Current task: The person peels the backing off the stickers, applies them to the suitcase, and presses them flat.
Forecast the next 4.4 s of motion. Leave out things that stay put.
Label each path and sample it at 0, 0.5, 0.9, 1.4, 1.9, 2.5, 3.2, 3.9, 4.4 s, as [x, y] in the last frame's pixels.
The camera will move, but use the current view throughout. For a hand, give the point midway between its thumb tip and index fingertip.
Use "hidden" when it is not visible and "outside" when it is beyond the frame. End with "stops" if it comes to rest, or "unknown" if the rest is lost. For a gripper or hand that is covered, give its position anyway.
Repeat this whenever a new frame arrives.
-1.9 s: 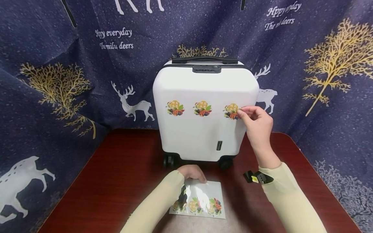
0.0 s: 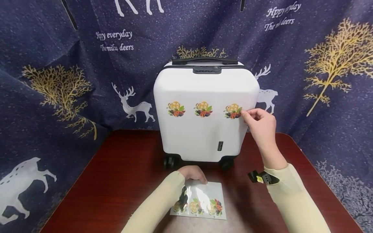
left hand: [206, 185] [206, 185] [206, 184] [206, 185] [206, 184] [206, 185] [205, 185] [206, 184] [189, 175]
right hand: [243, 113] [243, 119] [241, 127] [238, 140] [230, 155] [216, 173] [212, 184] [215, 187] [217, 186]

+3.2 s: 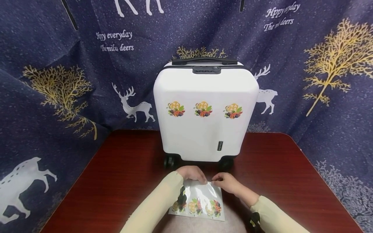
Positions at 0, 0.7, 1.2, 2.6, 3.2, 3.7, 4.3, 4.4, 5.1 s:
left hand: [205, 185] [206, 184] [189, 175] [178, 196] stops
right hand: [212, 184] [215, 186] [217, 186] [216, 186] [204, 182] [191, 192] [180, 197] [180, 198] [176, 198]

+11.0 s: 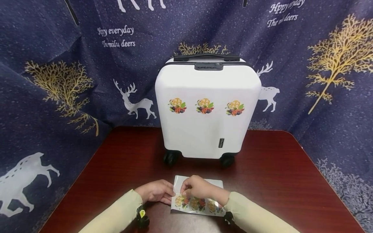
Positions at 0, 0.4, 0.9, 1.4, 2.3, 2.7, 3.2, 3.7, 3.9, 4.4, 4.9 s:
fruit sticker: [182, 201] [183, 201] [184, 201] [187, 198] [185, 172] [184, 167] [183, 156] [182, 147] [181, 144] [179, 138] [177, 133]
right hand: [182, 196] [183, 196] [184, 195] [187, 193] [188, 170] [187, 165] [187, 157] [185, 147] [184, 143] [182, 137] [180, 133]

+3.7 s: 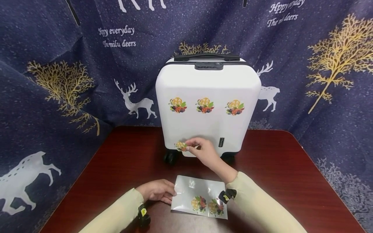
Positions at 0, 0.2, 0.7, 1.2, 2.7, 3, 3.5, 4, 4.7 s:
fruit sticker: [182, 146] [182, 144] [179, 137] [178, 132] [177, 128] stops
right hand: [185, 147] [185, 143] [183, 136] [181, 132] [181, 127] stops

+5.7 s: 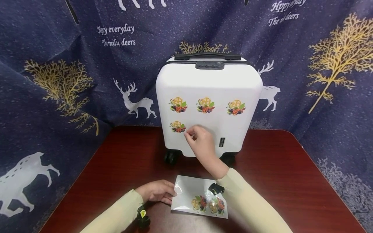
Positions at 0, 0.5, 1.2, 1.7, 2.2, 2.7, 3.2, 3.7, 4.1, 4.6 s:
left hand: [178, 195] [178, 195] [178, 194] [178, 194] [179, 192] [190, 181] [192, 188] [195, 193] stops
right hand: [185, 134] [187, 155] [197, 191] [201, 198] [201, 203] [201, 205] [200, 205] [199, 203] [194, 200] [192, 199]

